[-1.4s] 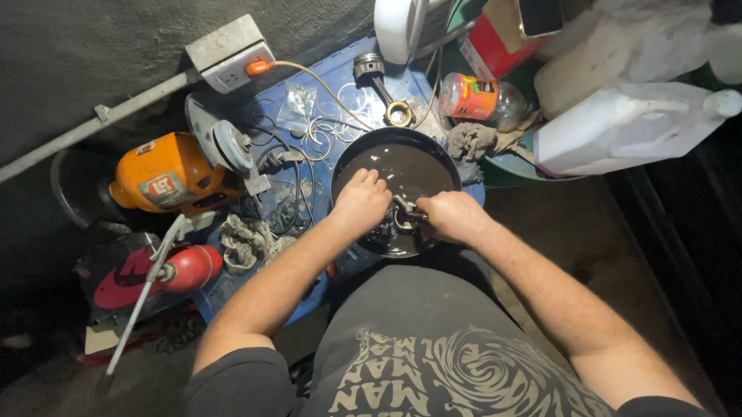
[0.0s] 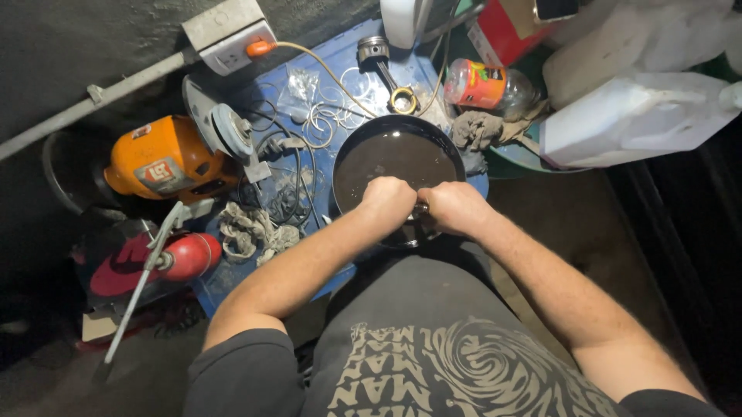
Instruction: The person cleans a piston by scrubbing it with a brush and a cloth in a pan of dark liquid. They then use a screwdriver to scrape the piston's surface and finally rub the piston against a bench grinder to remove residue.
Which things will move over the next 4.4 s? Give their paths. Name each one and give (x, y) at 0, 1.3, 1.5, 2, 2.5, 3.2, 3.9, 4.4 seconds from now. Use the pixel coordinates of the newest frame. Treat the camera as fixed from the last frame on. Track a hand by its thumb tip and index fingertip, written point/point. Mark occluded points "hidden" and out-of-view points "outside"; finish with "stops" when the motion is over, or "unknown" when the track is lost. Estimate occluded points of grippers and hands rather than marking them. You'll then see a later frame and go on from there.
left hand: (401, 197)/(397, 207) (409, 195)/(402, 201) (408, 194)/(402, 200) (400, 184)/(395, 191) (397, 200)/(394, 203) (420, 170)/(418, 184) (428, 166)/(423, 189) (417, 171)/(415, 191)

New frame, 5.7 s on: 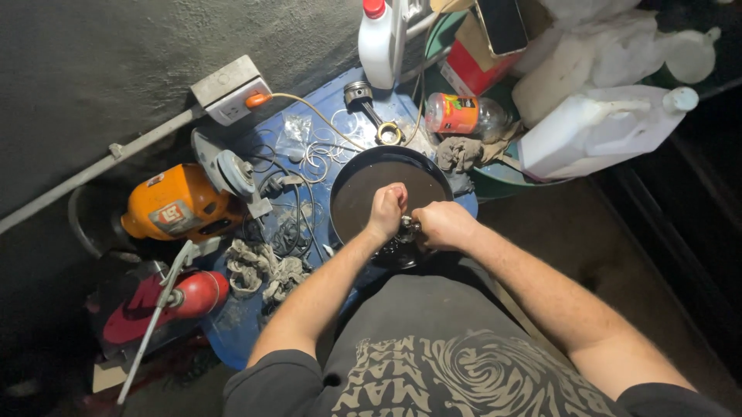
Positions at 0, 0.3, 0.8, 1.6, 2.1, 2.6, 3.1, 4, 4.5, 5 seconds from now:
metal piston with connecting rod: (408, 227) (411, 227) (409, 225) (407, 223) (409, 225) (411, 230) (407, 227) (410, 203) (415, 201) (425, 210)
left hand: (401, 188)/(401, 206) (407, 193)/(409, 213) (404, 194)/(405, 213) (396, 187)/(395, 206) (404, 188)/(403, 207) (403, 195)/(404, 212) (388, 185)/(393, 205) (390, 219)/(378, 187) (398, 223)/(380, 180) (404, 227)/(392, 198)
right hand: (423, 249)/(420, 230) (422, 252)/(422, 231) (422, 245)/(422, 227) (422, 240)/(420, 226) (425, 245)/(421, 230) (424, 243)/(427, 234) (425, 243)/(421, 226) (438, 190)/(433, 197) (443, 189)/(438, 206) (463, 191)/(451, 202)

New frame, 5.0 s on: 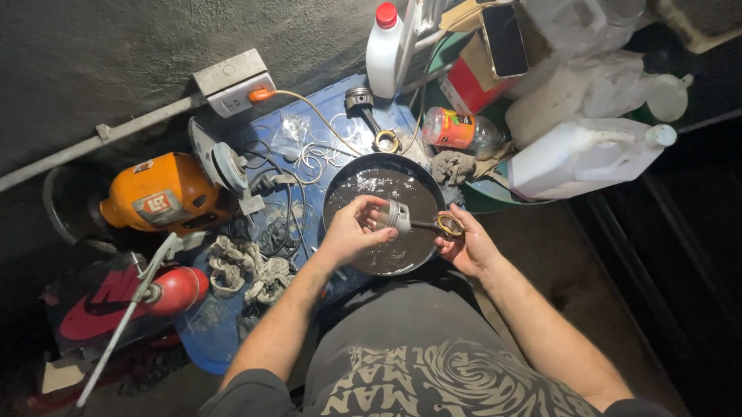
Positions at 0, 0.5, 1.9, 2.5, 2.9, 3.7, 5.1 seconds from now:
metal piston with connecting rod: (415, 221) (405, 226) (407, 227) (400, 232) stops
left hand: (395, 236)/(385, 207) (388, 222)/(390, 216) (366, 221)/(356, 220) (389, 229)/(378, 234) (387, 228)/(377, 241) (372, 227)/(384, 221) (368, 220)/(378, 226)
right hand: (452, 206)/(440, 215) (427, 226)/(434, 211) (420, 240)/(442, 239) (407, 246)/(429, 243) stops

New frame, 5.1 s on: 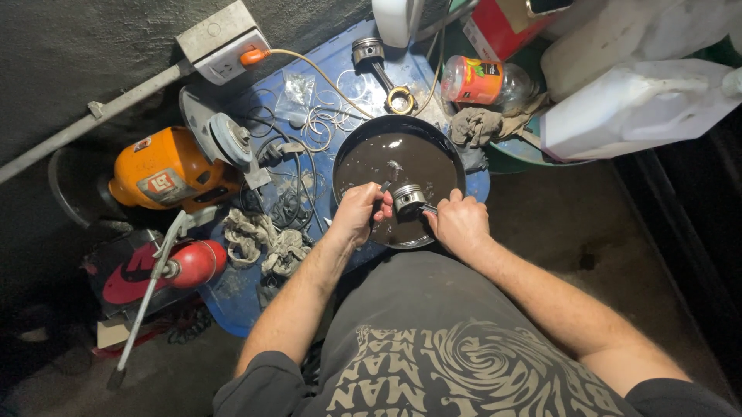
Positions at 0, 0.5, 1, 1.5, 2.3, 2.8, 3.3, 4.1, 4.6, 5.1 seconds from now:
small dark-handled brush: (386, 186) (386, 183) (387, 185) (397, 192) (406, 178) (403, 176) (403, 178) (385, 201) (389, 206) (391, 208)
left hand: (382, 192)/(393, 198) (382, 193)/(393, 197) (383, 195)/(394, 198) (397, 202)/(410, 181) (398, 191)/(412, 178) (398, 193)/(405, 182) (397, 195)/(398, 186) (382, 195)/(373, 196) (382, 211)/(376, 209) (381, 206)/(376, 216)
right hand: (428, 217)/(452, 215) (427, 216)/(451, 214) (427, 215)/(451, 214) (428, 217)/(451, 213) (428, 216)/(451, 214) (428, 216)/(451, 214) (427, 216)/(450, 214) (425, 220)/(448, 215) (434, 207)/(449, 196) (433, 209)/(441, 195)

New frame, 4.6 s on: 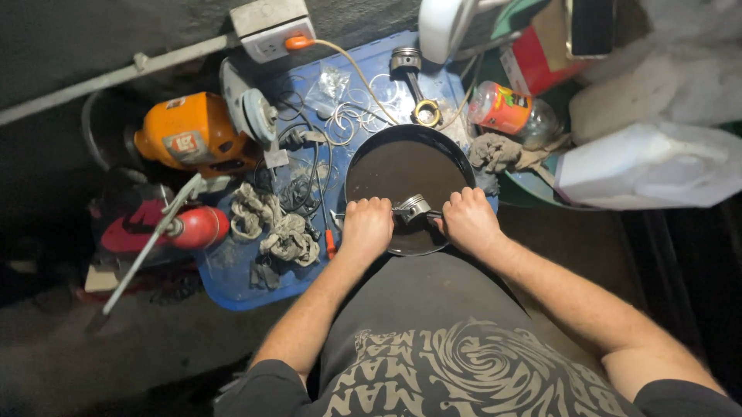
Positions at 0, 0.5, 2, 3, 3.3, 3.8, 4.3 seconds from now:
left hand: (389, 215)/(384, 212) (389, 209)/(382, 218) (403, 192)/(393, 204) (393, 190)/(386, 203) (409, 200)/(398, 209) (396, 220)/(400, 222) (408, 209)/(409, 213)

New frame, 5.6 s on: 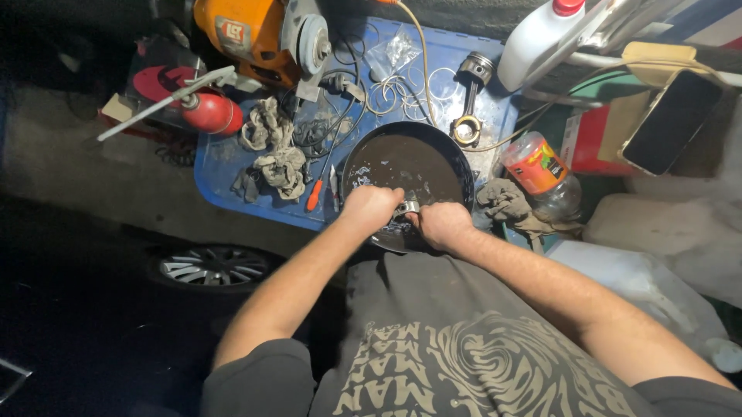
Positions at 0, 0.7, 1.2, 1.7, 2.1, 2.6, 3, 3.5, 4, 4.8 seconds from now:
left hand: (397, 199)/(393, 201) (384, 210)/(377, 210) (398, 202)/(393, 204) (396, 204)/(389, 205) (396, 203)/(391, 204) (400, 203)/(393, 202) (392, 204)/(388, 205) (402, 203)/(396, 202) (375, 176)/(371, 178) (382, 195)/(374, 190)

